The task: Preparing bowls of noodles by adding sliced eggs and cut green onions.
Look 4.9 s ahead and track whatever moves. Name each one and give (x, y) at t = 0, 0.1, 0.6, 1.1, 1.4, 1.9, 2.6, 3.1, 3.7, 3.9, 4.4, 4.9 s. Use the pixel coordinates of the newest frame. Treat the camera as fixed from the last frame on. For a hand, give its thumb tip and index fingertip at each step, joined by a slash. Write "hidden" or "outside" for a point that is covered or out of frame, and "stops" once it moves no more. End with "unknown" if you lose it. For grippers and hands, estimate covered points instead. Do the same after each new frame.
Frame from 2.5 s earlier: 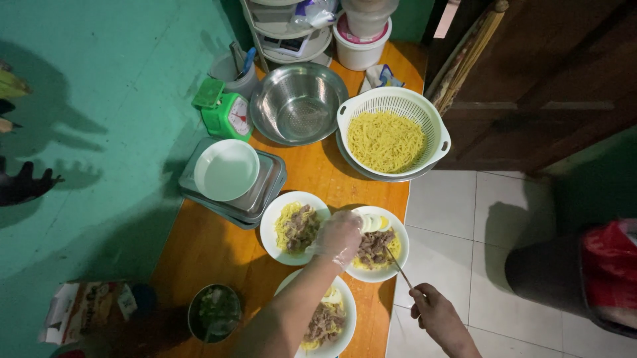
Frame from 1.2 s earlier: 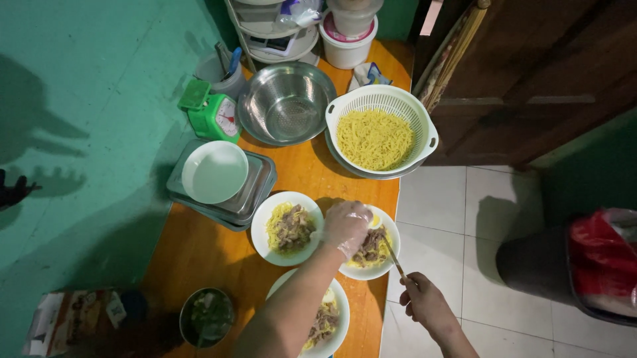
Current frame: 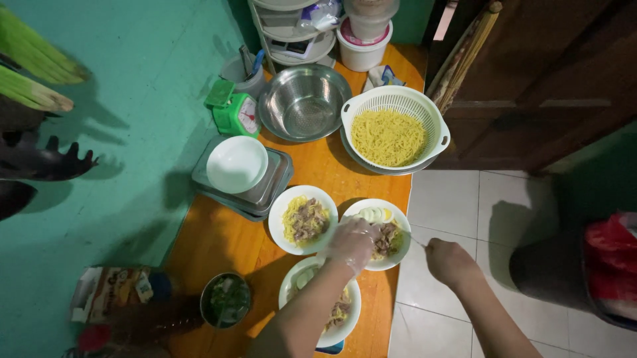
small kitchen knife: (416, 242) (414, 244) (413, 260) (419, 334) outside outside outside outside stops
left hand: (370, 236)/(373, 239) (371, 235)/(374, 232) (353, 250)/(356, 244) (279, 285)/(297, 279) outside/(265, 334) outside outside outside outside outside outside outside
right hand: (435, 248)/(433, 252) (430, 249)/(428, 252) (427, 272)/(431, 274) (434, 349)/(422, 350) outside outside outside outside outside outside outside outside

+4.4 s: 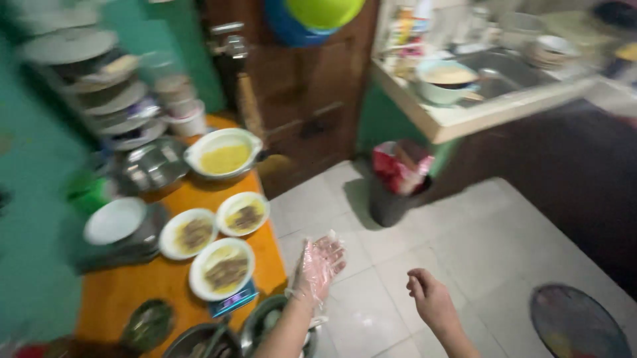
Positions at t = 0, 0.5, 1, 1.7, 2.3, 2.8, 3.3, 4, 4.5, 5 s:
left hand: (306, 238)/(329, 237) (439, 199)/(461, 212) (588, 254)/(597, 269) outside (515, 215)/(542, 244) (365, 213)/(394, 214) (214, 264)/(259, 244) (104, 356)/(155, 311) outside/(179, 329) outside/(179, 353)
right hand: (414, 280)/(410, 278) (546, 281)/(537, 281) outside outside (570, 270)/(568, 264) (407, 228)/(408, 229) (291, 271)/(289, 274) (212, 305)/(209, 293) (177, 332)/(157, 310) (175, 311)/(166, 307)

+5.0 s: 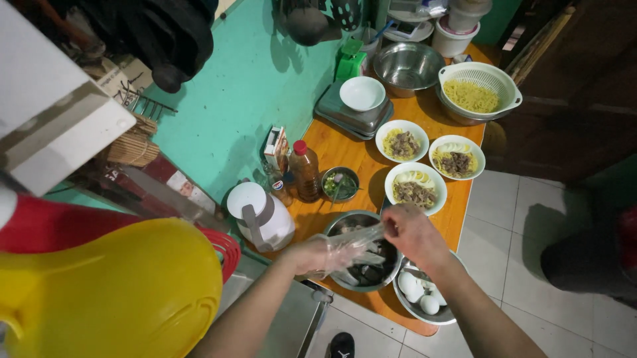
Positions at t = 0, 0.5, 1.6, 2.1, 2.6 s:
left hand: (346, 245)/(355, 251) (307, 221)/(348, 221) (302, 239)/(321, 241) (332, 271)/(315, 271) (512, 283)/(496, 276)
right hand: (384, 226)/(381, 218) (386, 248)/(386, 234) (404, 235)/(404, 232) (431, 251)/(430, 239) outside

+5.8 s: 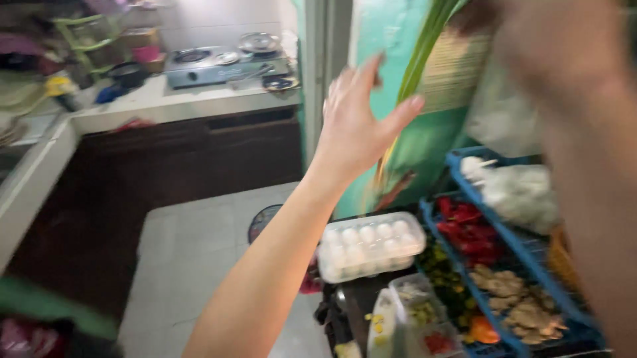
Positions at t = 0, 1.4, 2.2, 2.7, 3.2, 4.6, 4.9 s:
bunch of green onions: hidden outside (135, 216) (142, 172) (154, 134) (122, 127) (78, 142)
left hand: (415, 107)/(381, 61) (28, 343)/(36, 343) (12, 309)/(14, 310) (63, 184)/(59, 180) (155, 122)/(158, 124) (114, 119)/(117, 124) (59, 135)/(65, 139)

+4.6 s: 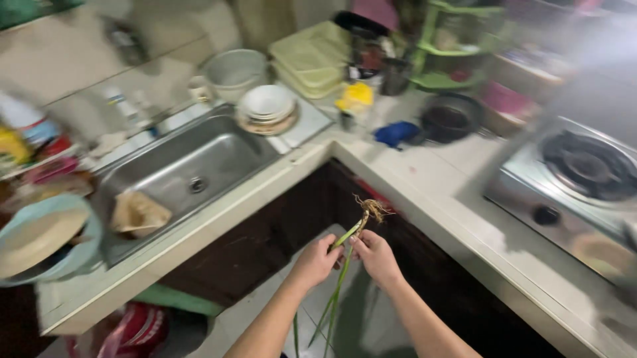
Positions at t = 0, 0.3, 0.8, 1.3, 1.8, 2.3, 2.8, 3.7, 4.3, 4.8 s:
bunch of green onions: (341, 266) (277, 249) (195, 193) (141, 203) (112, 223) (111, 220) (145, 219) (154, 218) (180, 193) (149, 198)
white tap handle: (142, 101) (142, 101) (142, 101) (142, 101) (142, 101) (142, 101) (142, 101) (150, 113) stops
left hand: (343, 250)/(340, 256) (262, 236)/(264, 243) (179, 200)/(184, 208) (135, 208)/(144, 217) (114, 222)/(117, 227) (100, 201)/(112, 200) (133, 197)/(143, 200) (149, 206)/(158, 208) (169, 175)/(176, 176) (165, 212)/(165, 218)
right hand: (351, 240)/(350, 247) (283, 230)/(285, 237) (218, 194)/(223, 199) (161, 181)/(166, 185) (156, 159)/(153, 161) (119, 177)/(127, 181) (149, 179)/(155, 178) (160, 125)/(155, 123) (168, 158)/(168, 158) (156, 170)/(148, 172)

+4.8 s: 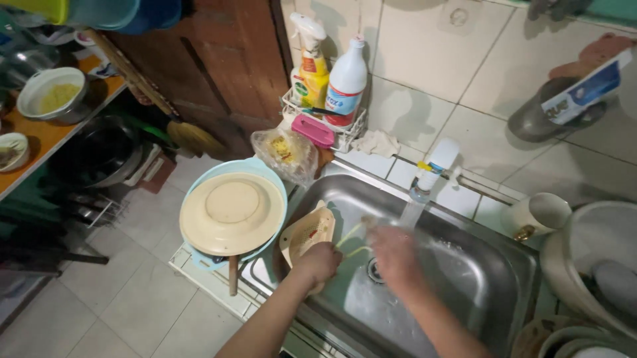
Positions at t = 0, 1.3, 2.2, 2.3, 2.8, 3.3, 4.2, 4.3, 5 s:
bunch of green onions: (343, 244) (254, 303) (273, 330) (269, 331) (290, 325) (344, 324) (424, 231) (409, 201) (348, 127)
left hand: (339, 262)/(333, 262) (345, 256)/(340, 257) (294, 283)/(299, 286) (288, 282)/(292, 288) (296, 292)/(302, 301) (354, 243)/(361, 252) (404, 161)/(413, 178) (387, 144)/(402, 160) outside/(318, 9)
right hand: (379, 243)/(373, 234) (349, 256)/(349, 253) (332, 249)/(331, 230) (338, 237)/(339, 220) (339, 256)/(336, 261) (354, 262)/(345, 261) (405, 201)/(399, 201) (401, 203)/(397, 196) (458, 187)/(474, 159)

